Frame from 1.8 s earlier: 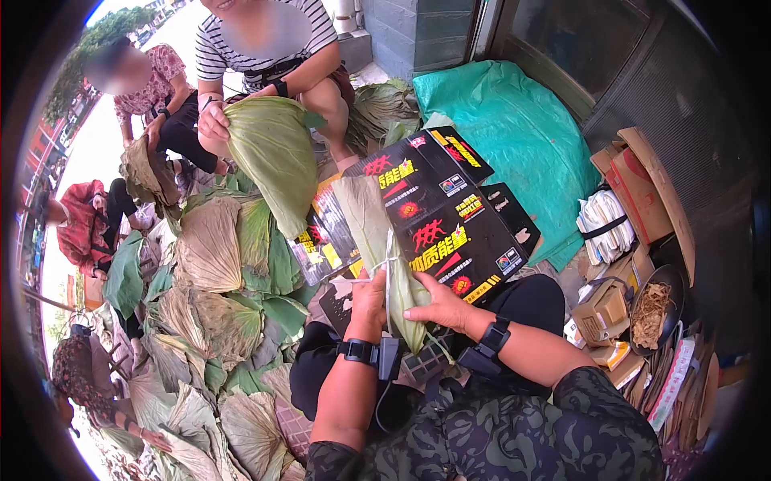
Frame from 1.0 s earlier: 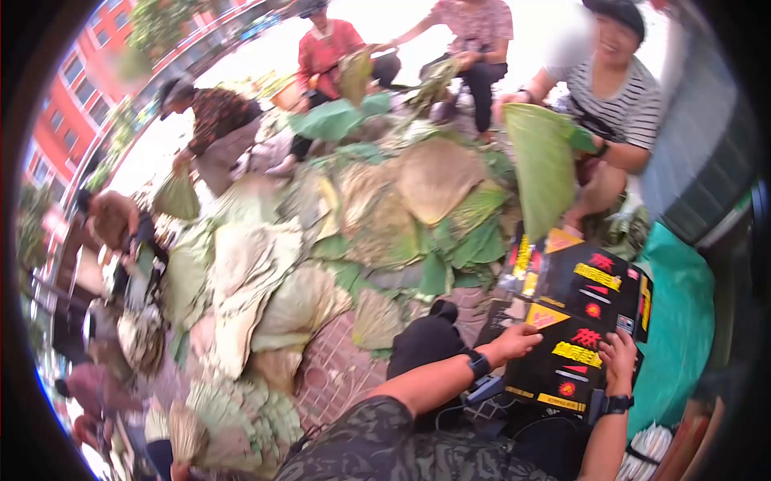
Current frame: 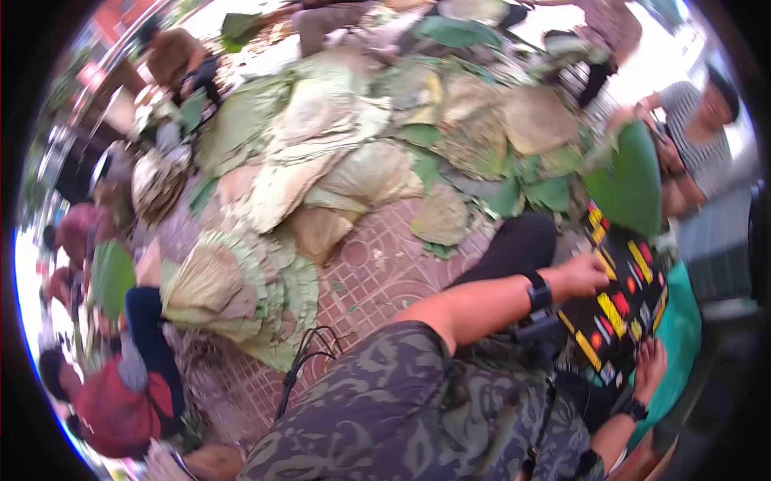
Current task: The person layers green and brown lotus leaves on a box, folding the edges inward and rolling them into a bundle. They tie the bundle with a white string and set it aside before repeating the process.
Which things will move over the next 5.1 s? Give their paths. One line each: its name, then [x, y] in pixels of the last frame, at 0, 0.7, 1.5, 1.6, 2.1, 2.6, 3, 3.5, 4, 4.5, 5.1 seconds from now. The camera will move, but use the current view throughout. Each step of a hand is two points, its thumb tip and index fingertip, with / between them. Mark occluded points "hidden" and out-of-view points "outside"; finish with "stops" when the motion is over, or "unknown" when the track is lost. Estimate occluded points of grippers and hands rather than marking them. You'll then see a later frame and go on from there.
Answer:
flattened black printed cardboard box: [617, 301] [631, 333] [631, 333] [631, 333] [631, 333] [614, 326] [642, 300] stops
green lotus leaf with torn flap: [629, 180] [629, 180] [587, 275] [586, 278] [587, 278] [579, 262] [598, 270] [611, 280] [636, 268] [613, 274] [625, 277]
left hand: [606, 281]/[607, 282] [596, 278]/[596, 281] [575, 245]/[572, 229] [574, 248]/[571, 235] [570, 250]/[564, 238] [580, 218]/[574, 218] [585, 274]/[586, 275] [586, 234]/[575, 264] [605, 253]/[606, 248] [577, 260]/[579, 259] [590, 248]/[587, 255]
right hand: [659, 340]/[654, 336] [643, 420]/[642, 414] [587, 303]/[585, 300] [596, 301]/[592, 299] [586, 301]/[583, 303] [574, 333]/[572, 332] [607, 335]/[606, 335] [601, 326]/[600, 324] [647, 333]/[647, 326] [583, 306]/[594, 292] [595, 307]/[602, 292]

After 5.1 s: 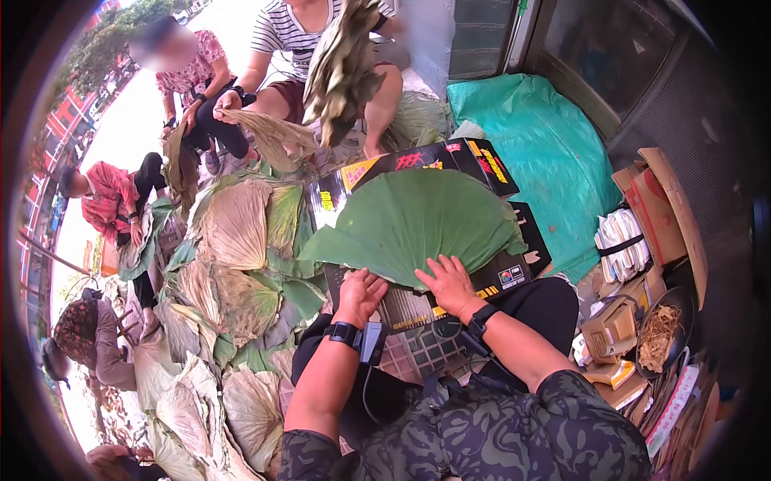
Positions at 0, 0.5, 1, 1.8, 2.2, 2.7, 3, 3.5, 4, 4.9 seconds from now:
green lotus leaf with torn flap: [416, 222] [422, 228] [494, 231] stops
grey-brown dried lotus leaf: [277, 138] [277, 138] [277, 138] [361, 195] [389, 220] [420, 219] [420, 224] [418, 248] [399, 230] [352, 228]
tan wrinkled dried lotus leaf: hidden hidden hidden hidden hidden hidden hidden [400, 170] [417, 148] [415, 217]
left hand: [364, 267]/[373, 265] [355, 257]/[331, 259] [341, 252]/[317, 247] [320, 243]/[354, 232] [353, 239]/[386, 239] [402, 252]/[411, 258] [398, 257]/[399, 259] [397, 252]/[401, 241] [370, 246]/[384, 254] [421, 242]/[420, 224]
right hand: [434, 283]/[419, 268] [442, 291]/[421, 274] [288, 214]/[307, 170] [400, 212]/[370, 202] [432, 236]/[421, 220] [436, 258]/[430, 259] [454, 256]/[442, 264] [452, 266]/[446, 277] [419, 133]/[448, 112] [434, 255]/[424, 253]

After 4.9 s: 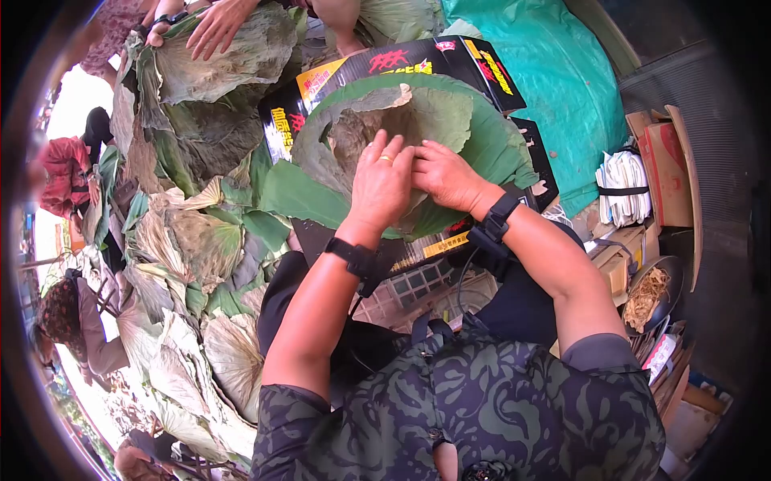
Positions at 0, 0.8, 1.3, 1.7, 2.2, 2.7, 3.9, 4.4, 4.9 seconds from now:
left hand: [408, 168]/[407, 144] [411, 185]/[378, 147] [412, 179]/[376, 134] [414, 179]/[378, 137] [407, 178]/[378, 138] [397, 190]/[379, 146] [275, 340]/[272, 336] [235, 340]/[233, 340] [219, 231]/[238, 225]
right hand: [424, 183]/[411, 181] [387, 147]/[381, 123] [395, 150]/[390, 115] [408, 158]/[409, 125] [404, 186]/[408, 148] [412, 198]/[412, 161] [413, 194]/[405, 153] [415, 197]/[407, 153] [410, 208]/[410, 159]

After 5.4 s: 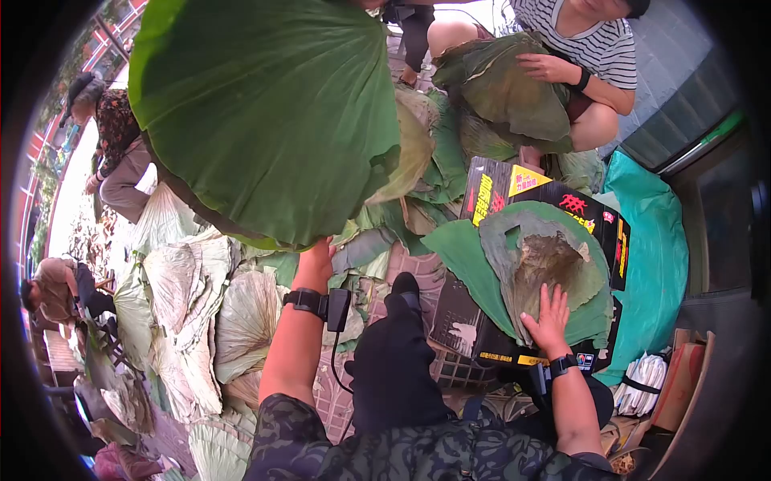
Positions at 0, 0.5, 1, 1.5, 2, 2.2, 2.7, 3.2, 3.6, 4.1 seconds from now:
fan-shaped green lotus leaf: hidden [354, 240] [357, 253] [311, 220] [620, 308] [660, 338] [637, 260] [575, 279] [549, 274] [528, 272]
left hand: [324, 224]/[318, 217] [314, 238]/[325, 248] [322, 215]/[321, 216] [251, 189]/[250, 185] [546, 376]/[572, 328] [707, 337]/[719, 300] [612, 354]/[623, 344] [558, 350]/[567, 345] [535, 362]/[539, 355] [537, 333]/[556, 302]

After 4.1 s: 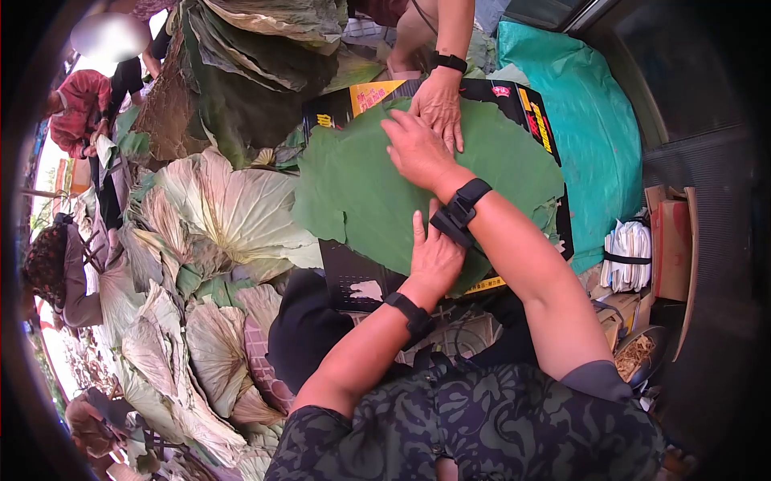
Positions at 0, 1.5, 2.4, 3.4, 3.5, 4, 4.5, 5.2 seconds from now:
fan-shaped green lotus leaf: [416, 192] [439, 179] [472, 182] [421, 179] [417, 178] [415, 183] [450, 182] [417, 177]
left hand: [458, 257]/[463, 215] [426, 213]/[407, 165] [457, 277]/[460, 228] [461, 262]/[462, 216] [466, 254]/[481, 206] [460, 251]/[457, 192] [455, 251]/[471, 210] [458, 237]/[455, 212]
right hand: [390, 149]/[384, 121] [446, 222]/[458, 188] [504, 238]/[507, 238] [479, 235]/[473, 223] [478, 239]/[472, 224] [494, 247]/[501, 235] [510, 236]/[516, 229] [484, 242]/[478, 217]

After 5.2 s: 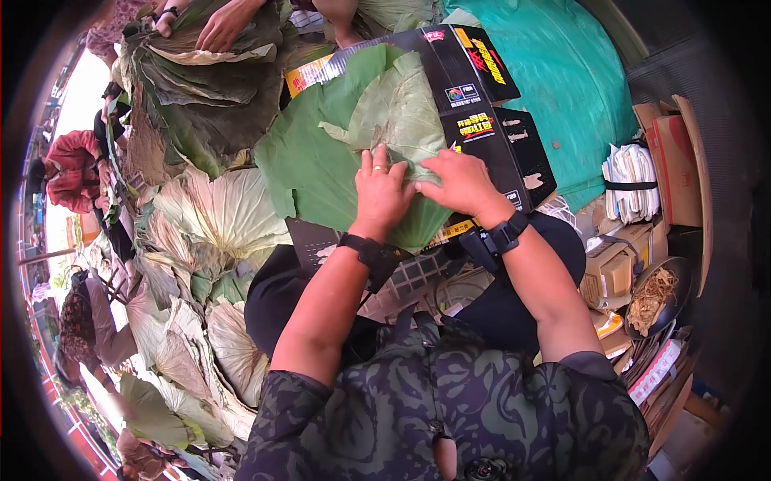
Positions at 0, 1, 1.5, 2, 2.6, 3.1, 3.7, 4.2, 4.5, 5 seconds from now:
fan-shaped green lotus leaf: [359, 138] [350, 158] [350, 154] [375, 141] [378, 141] [364, 137] [355, 145] [370, 134] [372, 166] [365, 223]
left hand: [411, 186]/[403, 162] [287, 197]/[302, 198] [301, 180]/[290, 174] [376, 147]/[357, 135] [395, 158]/[383, 130] [387, 158]/[374, 132] [329, 168]/[315, 162] [376, 144]/[368, 146] [366, 160]/[388, 159] [356, 199]/[374, 191]
right hand: [433, 184]/[423, 161] [380, 150]/[388, 110] [380, 151]/[387, 110] [400, 132]/[408, 107] [406, 135]/[409, 109] [380, 160]/[374, 132] [373, 154]/[365, 115] [377, 154]/[370, 131] [372, 185]/[370, 166] [399, 272]/[416, 260]

